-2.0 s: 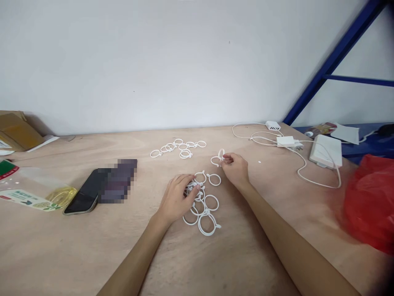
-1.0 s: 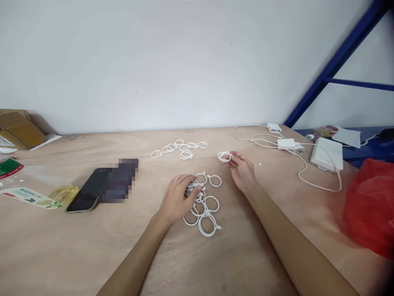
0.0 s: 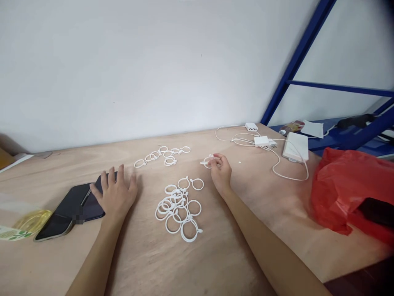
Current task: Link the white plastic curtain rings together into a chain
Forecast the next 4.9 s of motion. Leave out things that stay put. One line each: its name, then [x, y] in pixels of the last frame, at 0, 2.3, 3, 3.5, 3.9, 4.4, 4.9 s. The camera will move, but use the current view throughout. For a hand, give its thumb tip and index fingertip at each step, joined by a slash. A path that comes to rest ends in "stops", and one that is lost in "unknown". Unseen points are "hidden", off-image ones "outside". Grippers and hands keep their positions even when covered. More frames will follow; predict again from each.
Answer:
white plastic curtain ring: [211, 160] [232, 155] [193, 167] [176, 181] [168, 182] [170, 182] [174, 186]
white plastic curtain ring: [207, 163] [225, 151] [240, 158] stops
left hand: [134, 175]/[123, 165] [159, 179]/[162, 176] [159, 180]/[162, 177] [172, 186]/[171, 174] [172, 186]/[173, 176] [171, 187]/[172, 176] [176, 190]/[180, 181]
right hand: [212, 158]/[213, 155] [228, 159]/[232, 157] [197, 164]/[197, 158] [179, 177]/[179, 173] [172, 179]/[167, 178] [172, 180]/[170, 176] [175, 180]/[175, 184]

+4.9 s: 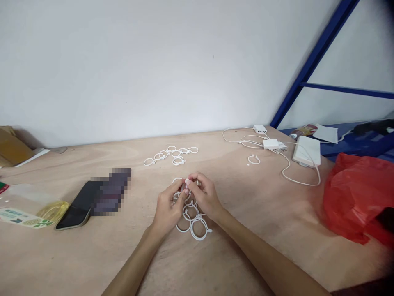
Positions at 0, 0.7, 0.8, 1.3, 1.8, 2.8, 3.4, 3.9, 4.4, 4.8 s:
white plastic curtain ring: [254, 160] [258, 159] [254, 157] [225, 156] [183, 181] [185, 190] [187, 186] hidden hidden hidden
left hand: [188, 189]/[191, 180] [181, 188]/[183, 181] [182, 187]/[182, 181] [180, 185]/[183, 182] [184, 189]/[179, 178] [190, 192]/[191, 182] [184, 189]/[182, 179] [178, 184]/[181, 180] stops
right hand: [188, 179]/[187, 182] [241, 162]/[244, 155] [245, 164]/[251, 156] [225, 159]/[224, 160] [187, 182]/[186, 185] [188, 180]/[186, 184] [191, 179]/[186, 182] [210, 168]/[208, 173] [182, 164]/[180, 163] [188, 160]/[187, 160]

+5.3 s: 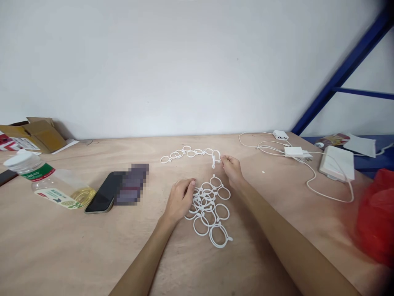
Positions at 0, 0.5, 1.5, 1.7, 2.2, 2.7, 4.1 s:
white plastic curtain ring: [216, 156] [223, 155] [231, 161] [229, 161] [231, 156] [201, 181] [199, 184]
white plastic curtain ring: [214, 160] [220, 158] [223, 166] stops
left hand: [194, 181]/[198, 181] [194, 181]/[198, 182] [193, 181]/[198, 183] [193, 181]/[198, 182] [194, 181]/[197, 181] [196, 182]/[198, 176] [199, 188]/[199, 178]
right hand: [220, 154]/[223, 161] [225, 152]/[224, 159] [228, 161]/[229, 161] [227, 163]/[229, 163] [228, 158]/[224, 160] [202, 191]/[204, 174] [216, 177]/[211, 174]

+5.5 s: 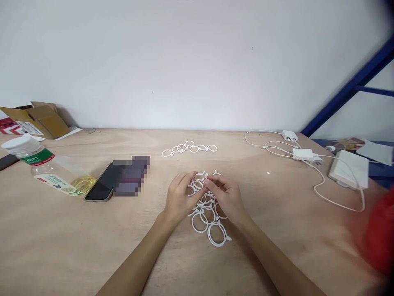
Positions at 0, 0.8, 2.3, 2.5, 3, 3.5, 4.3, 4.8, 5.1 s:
white plastic curtain ring: [199, 182] [203, 180] [207, 186] [205, 185] [195, 183] hidden hidden hidden hidden
white plastic curtain ring: [212, 148] [212, 148] [212, 148] [212, 148] [212, 148] [213, 148] [199, 174] [206, 183] [208, 185]
left hand: [205, 187]/[200, 173] [199, 186]/[207, 181] [207, 191]/[210, 181] [206, 191]/[207, 179] [197, 186]/[199, 174] [200, 185]/[201, 174] [202, 186]/[196, 167] [210, 192]/[207, 176] [213, 193]/[209, 176]
right hand: [205, 179]/[204, 179] [208, 179]/[206, 177] [211, 178]/[208, 182] [210, 178]/[205, 180] [218, 154]/[213, 148] [216, 156]/[214, 150] [204, 178]/[196, 180] [212, 176]/[205, 175] [213, 177]/[208, 178]

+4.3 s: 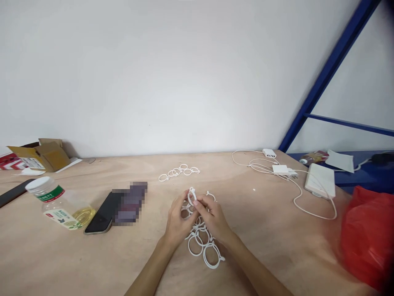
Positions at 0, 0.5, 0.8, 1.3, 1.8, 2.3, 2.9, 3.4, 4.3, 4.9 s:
white plastic curtain ring: [192, 197] [199, 204] [200, 206] [200, 208] [191, 207] hidden hidden hidden hidden hidden
white plastic curtain ring: [195, 169] [195, 169] [195, 169] [195, 169] [195, 169] [196, 170] [194, 197] [195, 206] [199, 208] [187, 205]
left hand: [196, 207]/[190, 190] [202, 212]/[199, 198] [205, 213]/[201, 197] [203, 212]/[204, 204] [196, 208]/[197, 198] [190, 202]/[192, 196] [195, 205]/[189, 189] [201, 210]/[198, 198] [203, 212]/[202, 204] [192, 206]/[190, 197]
right hand: [195, 200]/[190, 202] [202, 197]/[197, 197] [203, 198]/[199, 200] [202, 200]/[200, 204] [210, 185]/[209, 185] [199, 173]/[199, 170] [200, 195]/[200, 192] [199, 202]/[195, 198] [201, 200]/[199, 205] [196, 180]/[192, 176]

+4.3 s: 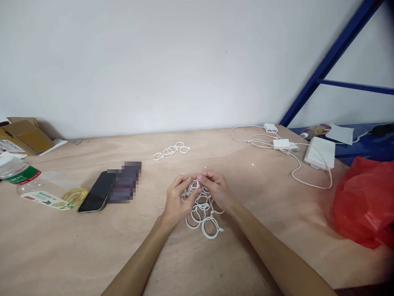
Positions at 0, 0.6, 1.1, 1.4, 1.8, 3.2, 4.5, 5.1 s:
white plastic curtain ring: [195, 184] [183, 182] hidden hidden hidden hidden hidden hidden
white plastic curtain ring: [184, 150] [184, 150] [186, 155] [189, 159] [192, 172] [196, 182] hidden hidden
white plastic curtain ring: [158, 156] [158, 156] [158, 156] [158, 156] [158, 156] [158, 156] [158, 156] [192, 172]
left hand: [199, 188]/[199, 180] [188, 182]/[186, 174] [187, 179]/[190, 178] [183, 176]/[185, 173] [192, 179]/[195, 176] [199, 188]/[199, 176] [172, 161]/[172, 154] [192, 174]/[190, 169]
right hand: [197, 176]/[196, 181] [192, 157]/[188, 154] [189, 159]/[185, 158] [192, 164]/[190, 161] [194, 178]/[192, 178] [198, 175]/[196, 179] [200, 180]/[198, 183] [201, 174]/[199, 169]

